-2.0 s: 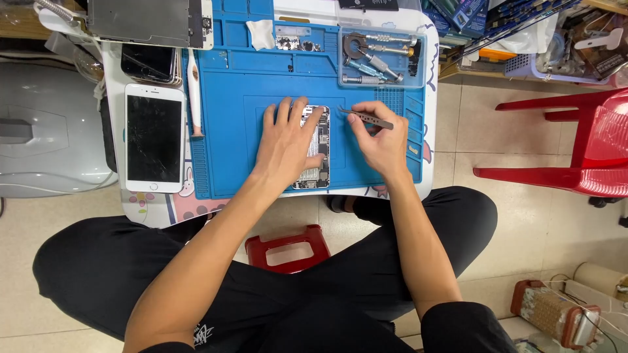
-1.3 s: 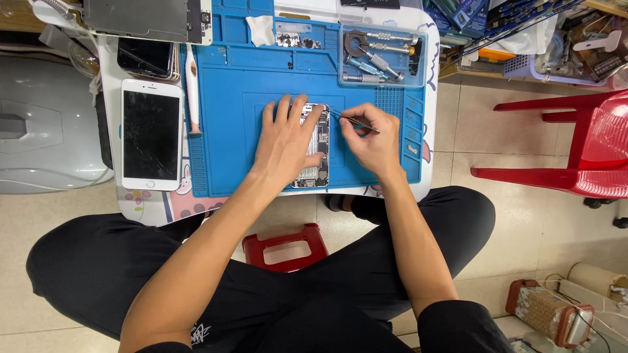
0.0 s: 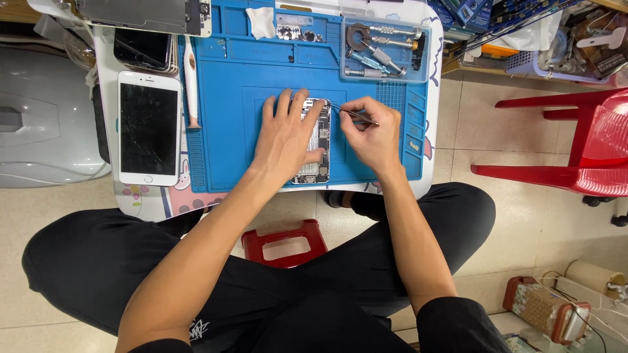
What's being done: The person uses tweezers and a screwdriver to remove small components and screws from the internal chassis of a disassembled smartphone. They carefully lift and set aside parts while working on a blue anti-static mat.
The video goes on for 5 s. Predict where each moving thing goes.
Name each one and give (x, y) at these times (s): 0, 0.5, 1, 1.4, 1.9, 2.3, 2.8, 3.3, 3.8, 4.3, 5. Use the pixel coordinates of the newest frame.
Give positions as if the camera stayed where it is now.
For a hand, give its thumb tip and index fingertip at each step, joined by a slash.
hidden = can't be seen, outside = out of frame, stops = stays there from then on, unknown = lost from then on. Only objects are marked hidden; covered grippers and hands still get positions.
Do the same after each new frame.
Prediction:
curved metal tweezers: (355, 115) (353, 117) (354, 114) (355, 114) (357, 109) (356, 110) (360, 110) (372, 109) (374, 111) (388, 110) (373, 124)
left hand: (318, 153)/(321, 104) (318, 153)/(320, 105) (318, 153)/(321, 104) (318, 153)/(320, 105) (319, 153)/(320, 104) (318, 153)/(320, 104) (319, 151)/(320, 105) (318, 128)/(319, 103) (326, 113)/(327, 114) (322, 101)/(324, 101) (324, 103)/(326, 103)
right hand: (344, 113)/(343, 108) (344, 115)/(341, 110) (343, 112)/(342, 108) (343, 112)/(342, 107) (345, 111)/(343, 104) (343, 110)/(341, 105) (346, 110)/(343, 103) (349, 110)/(347, 104) (352, 113)/(353, 110) (364, 107)/(371, 92) (348, 116)/(351, 116)

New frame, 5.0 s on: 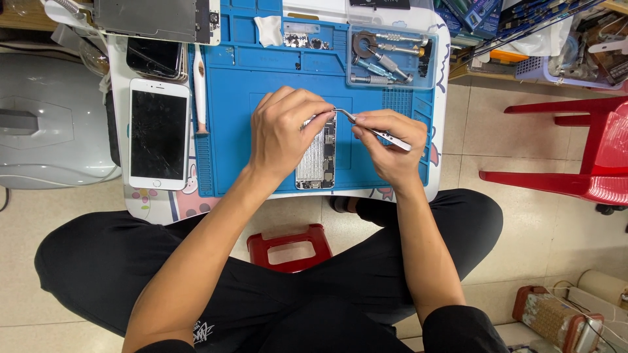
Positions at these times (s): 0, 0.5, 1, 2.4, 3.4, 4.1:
curved metal tweezers: (377, 131) (378, 132) (378, 131) (377, 131) (359, 104) (357, 99)
left hand: (328, 111)/(330, 111) (328, 110)/(331, 110) (329, 114)/(334, 111) (327, 117)/(333, 113) (318, 144)/(322, 116) (320, 144)/(322, 116)
right hand: (352, 123)/(355, 124) (351, 123)/(354, 127) (354, 122)/(356, 126) (352, 121)/(355, 125) (345, 94)/(344, 91) (345, 91)/(345, 87)

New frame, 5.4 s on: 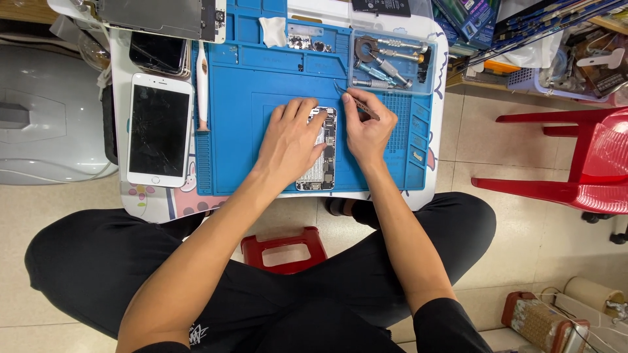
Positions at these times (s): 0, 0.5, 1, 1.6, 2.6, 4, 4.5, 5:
curved metal tweezers: (358, 102) (397, 117) (390, 113) (386, 101) (386, 101) (386, 101) (386, 101) hidden
gray precision screwdriver: (391, 71) (391, 71) (391, 71) (391, 71) (370, 108) (349, 97) (345, 99) (342, 101)
right hand: (347, 93)/(347, 90) (390, 110)/(386, 101) (369, 129)/(376, 108) (406, 67)/(405, 63) (361, 111)/(358, 104) (337, 98)/(339, 97) (333, 100)/(336, 98) (325, 98)/(336, 90)

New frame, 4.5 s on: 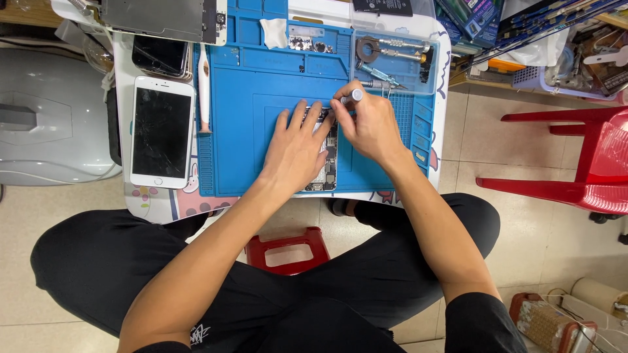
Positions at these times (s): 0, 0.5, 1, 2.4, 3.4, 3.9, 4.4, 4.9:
left hand: (324, 154)/(333, 118) (324, 153)/(330, 120) (325, 154)/(330, 123) (338, 151)/(336, 117) stops
right hand: (335, 101)/(338, 100) (327, 100)/(338, 91) (336, 97)/(333, 91) (345, 92)/(338, 90) (339, 94)/(333, 87) (343, 96)/(333, 92) (339, 101)/(338, 89) (337, 110)/(337, 90)

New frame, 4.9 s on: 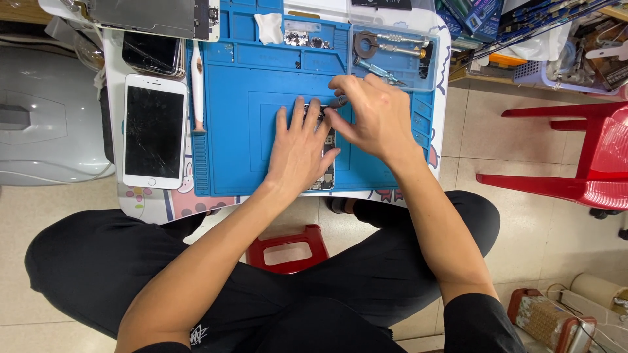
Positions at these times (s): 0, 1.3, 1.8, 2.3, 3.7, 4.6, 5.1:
gray precision screwdriver: (339, 102) (340, 103) (343, 102) (355, 96) (385, 82) (401, 63) (394, 62)
left hand: (339, 151)/(329, 118) (339, 151)/(332, 117) (339, 151)/(332, 116) (341, 149)/(329, 104) (316, 112)/(315, 106) (319, 126)/(317, 102) (320, 125)/(313, 101)
right hand: (333, 108)/(333, 87) (335, 108)/(337, 98) (335, 106)/(340, 96) (347, 101)/(356, 88) (366, 76)/(385, 78) (396, 63)/(396, 51) (402, 62)/(401, 60)

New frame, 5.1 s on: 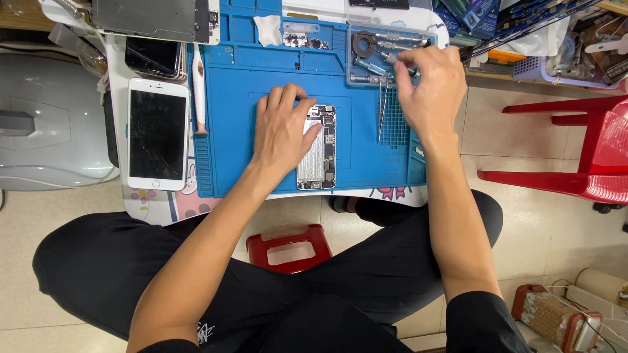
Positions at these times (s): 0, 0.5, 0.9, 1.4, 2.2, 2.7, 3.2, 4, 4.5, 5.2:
curved metal tweezers: (382, 113) (384, 112) (372, 120) (387, 122) (360, 124) (351, 124) stops
left hand: (320, 125)/(313, 101) (316, 132)/(311, 105) (319, 134)/(315, 105) (319, 131)/(315, 106) (301, 135)/(312, 109) (302, 143)/(315, 110) (297, 120)/(318, 112) stops
right hand: (400, 61)/(399, 59) (379, 114)/(375, 103) (382, 122)/(373, 111) (374, 113)/(372, 110) (347, 120)/(344, 120) (341, 121)/(340, 122) stops

